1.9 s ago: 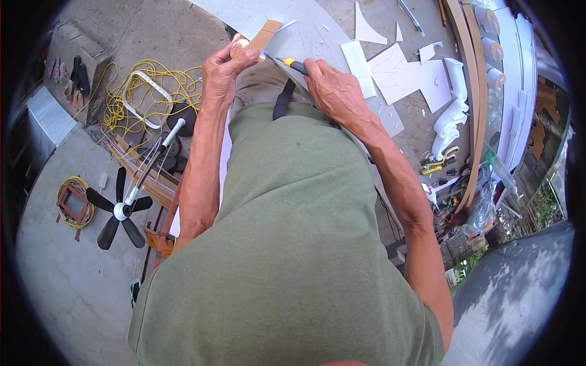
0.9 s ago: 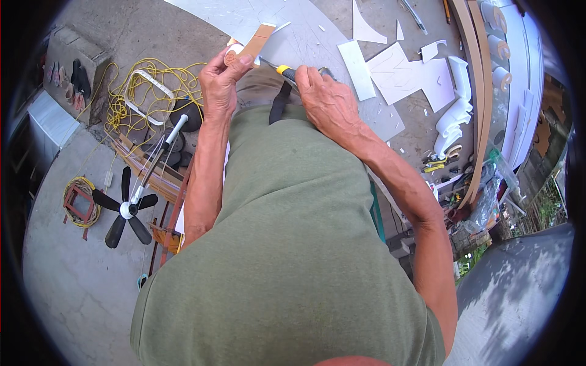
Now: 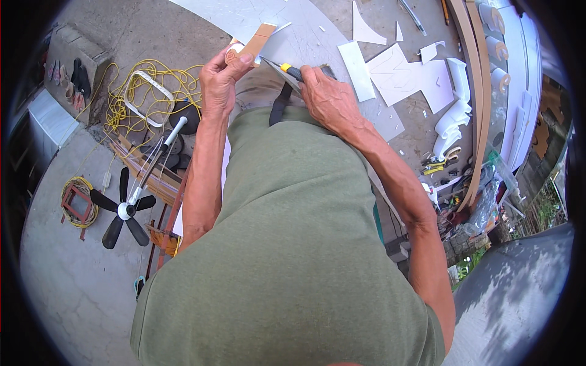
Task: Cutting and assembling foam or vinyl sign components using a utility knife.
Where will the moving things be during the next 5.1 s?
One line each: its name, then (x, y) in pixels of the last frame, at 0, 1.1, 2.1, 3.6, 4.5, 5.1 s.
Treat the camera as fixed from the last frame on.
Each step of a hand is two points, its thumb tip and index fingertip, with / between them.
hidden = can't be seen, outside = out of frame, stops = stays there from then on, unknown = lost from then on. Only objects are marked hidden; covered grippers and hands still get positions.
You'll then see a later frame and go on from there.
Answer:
yellow and black utility knife: (294, 71) (287, 72) (361, 85) (352, 60) (367, 74) (351, 83)
flat white foam cutout: hidden hidden (289, 39) (308, 46) (323, 16) (325, 23)
brown-faced curved white foam letter piece: (254, 46) (255, 46) (268, 37) (336, 40) (356, 16) (356, 16)
left hand: (245, 58)/(243, 47) (245, 58)/(242, 47) (256, 50)/(265, 40) (302, 54)/(313, 41) (320, 41)/(315, 26) (333, 46)/(332, 34)
right hand: (303, 87)/(308, 80) (304, 89)/(305, 81) (338, 84)/(344, 79) (335, 54)/(342, 54) (348, 96)/(372, 71) (335, 114)/(376, 68)

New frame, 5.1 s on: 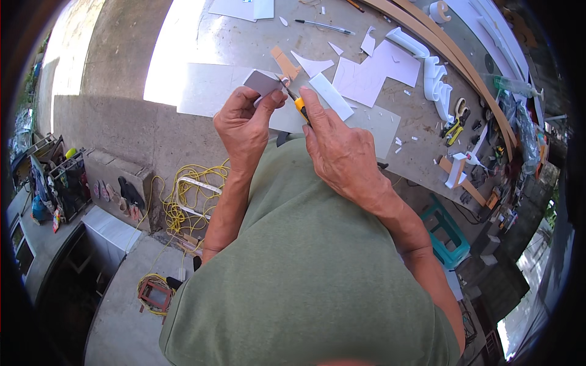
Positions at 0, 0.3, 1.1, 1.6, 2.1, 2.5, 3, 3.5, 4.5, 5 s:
yellow and black utility knife: (302, 108) (299, 110) (300, 113) (327, 98) (337, 96) (337, 102) (354, 98) (386, 93) (360, 129) (341, 135)
flat white foam cutout: (264, 84) (262, 89) (272, 95) (265, 78) (294, 93) (303, 100) (280, 94) (393, 181) (311, 90) (316, 111)
left hand: (277, 94)/(272, 87) (275, 95)/(271, 91) (274, 99)/(272, 97) (276, 91)/(271, 85) (301, 112)/(297, 102) (303, 118)/(304, 108) (287, 115)/(289, 104) (328, 213)/(349, 183) (301, 106)/(307, 99) (304, 128)/(314, 124)
right hand: (310, 134)/(307, 89) (307, 137)/(305, 94) (307, 136)/(306, 99) (318, 116)/(327, 90) (312, 104)/(319, 88) (315, 115)/(316, 100) (334, 95)/(335, 91) (383, 76)/(374, 71) (375, 137)/(350, 115) (340, 137)/(331, 134)

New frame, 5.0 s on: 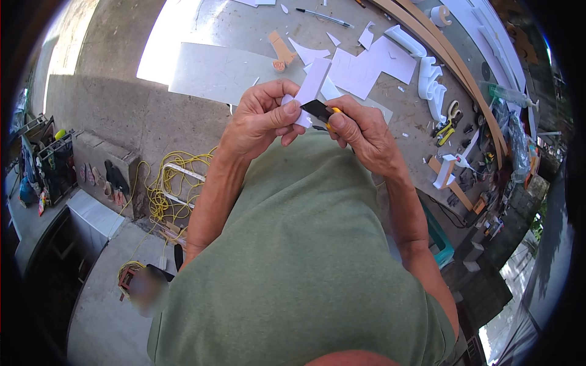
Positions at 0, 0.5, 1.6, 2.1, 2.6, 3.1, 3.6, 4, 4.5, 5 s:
yellow and black utility knife: (333, 115) (333, 117) (339, 124) (339, 125) (334, 131) (331, 129) (360, 107) (363, 109) (344, 111) (321, 101)
flat white foam cutout: (309, 89) (313, 91) (314, 94) (307, 90) (309, 94) (308, 94) (304, 79) (304, 78) (285, 78) (242, 95)
left hand: (296, 103)/(306, 102) (295, 106)/(305, 103) (300, 105)/(308, 104) (293, 102)/(303, 100) (295, 106)/(303, 106) (295, 105)/(303, 106) (296, 98)/(302, 87) (298, 98)/(303, 87) (291, 98)/(288, 88) (250, 105)/(247, 100)
right hand: (333, 116)/(323, 115) (323, 121)/(329, 124) (333, 130)/(330, 116) (330, 134)/(329, 113) (331, 136)/(327, 118) (329, 133)/(325, 116) (357, 96)/(346, 90) (358, 95)/(350, 91) (336, 112)/(337, 100) (314, 105)/(318, 97)

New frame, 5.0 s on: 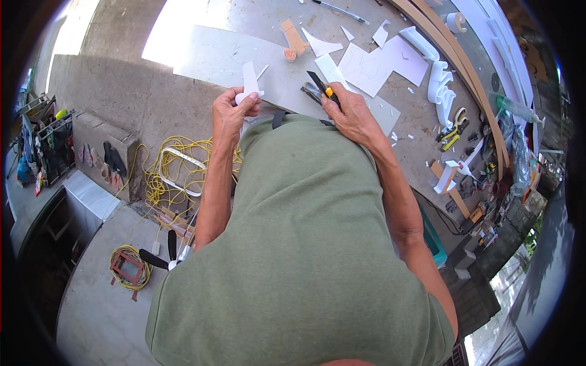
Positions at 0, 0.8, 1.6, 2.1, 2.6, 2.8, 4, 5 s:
yellow and black utility knife: (331, 94) (366, 96) stops
flat white foam cutout: (250, 82) (246, 75) (262, 57) (272, 55) (287, 72) (285, 80) hidden (322, 68)
brown-faced curved white foam letter piece: (293, 40) (293, 40) (277, 49) (280, 51) (303, 82) (312, 80) (311, 110) (344, 75)
left hand: (257, 93)/(254, 88) (245, 87)/(243, 77) (255, 68)/(260, 58) (277, 70)/(276, 58) (286, 104)/(286, 65) (286, 103)/(286, 55) (311, 130)/(305, 92) (345, 105)/(326, 61)
right hand: (324, 98)/(328, 90) (332, 80)/(344, 55) (278, 74)/(288, 36) (280, 85)/(288, 48) (311, 92)/(308, 59) (329, 83)/(323, 60) (329, 114)/(319, 95) (347, 107)/(340, 72)

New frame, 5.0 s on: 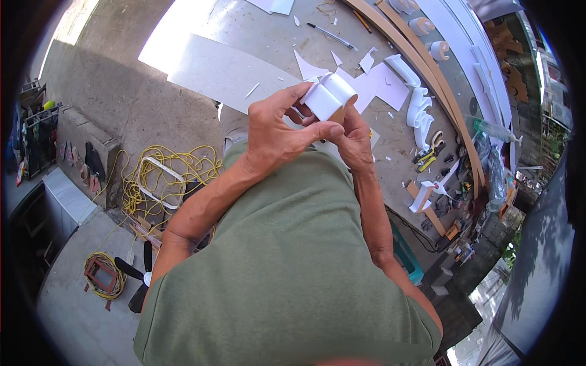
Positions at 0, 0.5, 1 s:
flat white foam cutout: (311, 91) (268, 91) (261, 89)
brown-faced curved white foam letter piece: (331, 99) (348, 87) (355, 90)
left hand: (331, 127)/(316, 84) (269, 86)/(274, 85) (267, 90)/(269, 88)
right hand: (331, 129)/(327, 96) (339, 96)/(351, 97) (306, 122)/(307, 110)

